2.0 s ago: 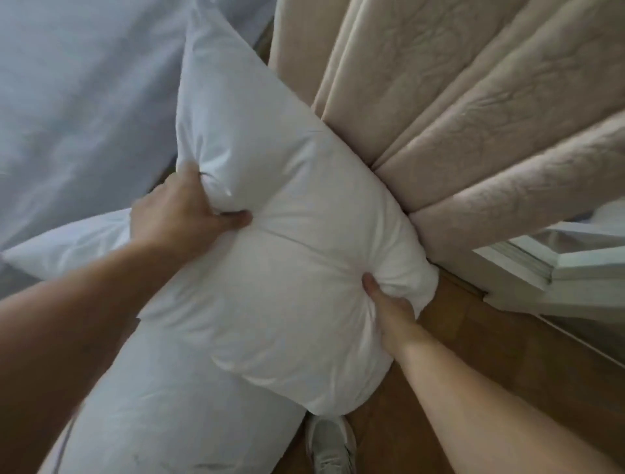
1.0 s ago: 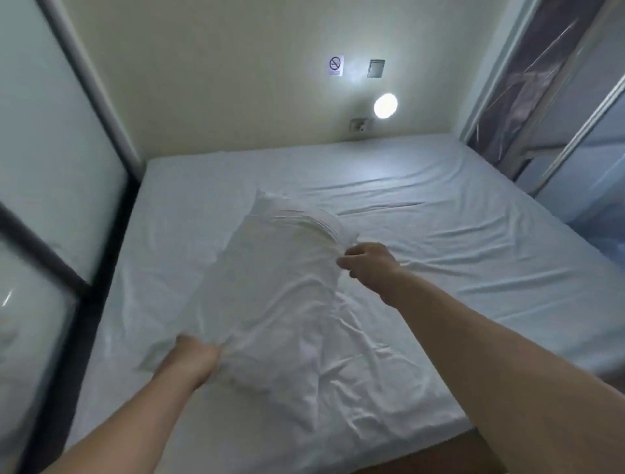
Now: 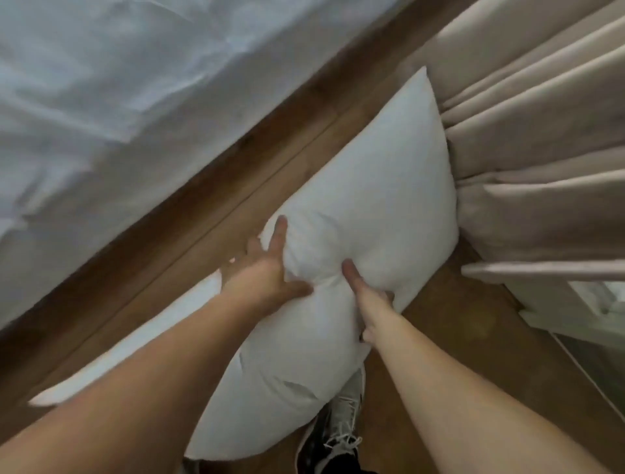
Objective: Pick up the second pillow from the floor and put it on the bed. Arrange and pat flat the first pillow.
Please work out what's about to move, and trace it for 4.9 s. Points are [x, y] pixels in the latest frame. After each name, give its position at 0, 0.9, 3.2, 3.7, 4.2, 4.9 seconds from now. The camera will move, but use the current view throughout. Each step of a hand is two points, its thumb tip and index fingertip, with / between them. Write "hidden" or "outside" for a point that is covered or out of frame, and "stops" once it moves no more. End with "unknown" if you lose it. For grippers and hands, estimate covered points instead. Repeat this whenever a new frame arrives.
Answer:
white pillow: [312, 283] hidden outside stops

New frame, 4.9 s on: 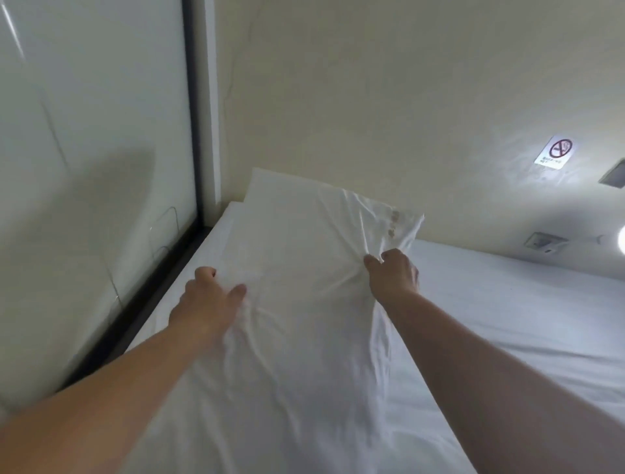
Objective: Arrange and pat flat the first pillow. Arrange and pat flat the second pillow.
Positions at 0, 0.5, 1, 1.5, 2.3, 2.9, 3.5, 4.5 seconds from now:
white pillow: [298, 323] [283, 365] [290, 338] [285, 309] [275, 274] [266, 298] stops
left hand: [245, 282]/[212, 271] [266, 353]/[224, 302] [258, 313]/[227, 282] [252, 267]/[247, 246] [234, 276]/[213, 255] [213, 296]/[192, 277] [254, 333]/[237, 306] outside
right hand: [371, 256]/[378, 257] [318, 354]/[357, 339] [345, 334]/[380, 312] [335, 291]/[343, 277] [305, 298]/[320, 302] [325, 310]/[333, 303] [348, 385]/[357, 357] outside

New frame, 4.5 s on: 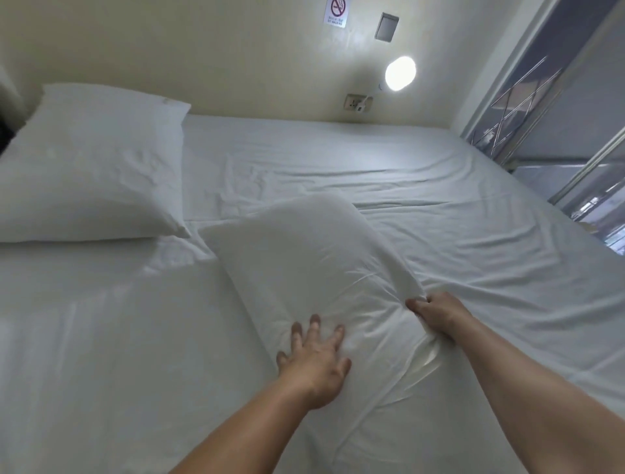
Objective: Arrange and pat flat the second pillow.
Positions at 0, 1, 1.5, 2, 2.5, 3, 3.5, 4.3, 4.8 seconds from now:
white pillow: [366, 337] outside outside outside [37, 401] [42, 419] [9, 368] [95, 363] outside
left hand: [347, 356]/[340, 322] outside outside outside [74, 390]/[81, 304] [22, 430]/[26, 439] outside outside outside
right hand: [405, 302]/[414, 310] outside [193, 434]/[215, 429] outside [107, 298]/[119, 285] [144, 282]/[172, 287] [165, 278]/[180, 294] [166, 308]/[218, 316] [113, 350]/[173, 351]

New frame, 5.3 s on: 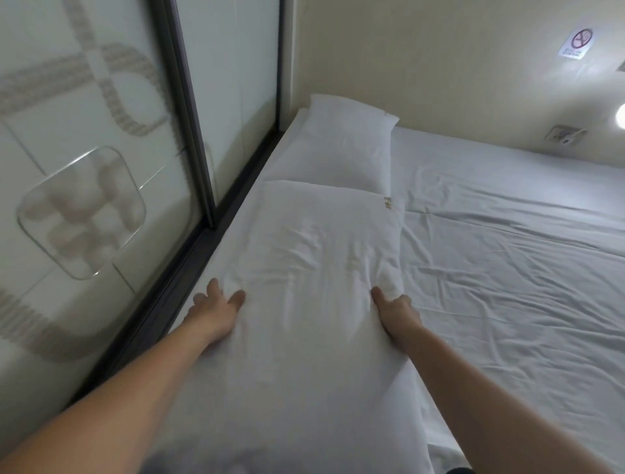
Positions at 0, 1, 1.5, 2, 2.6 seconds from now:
left hand: [241, 292]/[213, 282] [261, 296]/[245, 295] [171, 380]/[159, 387] [177, 419]/[168, 362] [217, 350]/[205, 377]
right hand: [375, 288]/[398, 303] [376, 278]/[380, 277] [475, 375]/[466, 367] [382, 403]/[384, 352] [399, 355]/[394, 376]

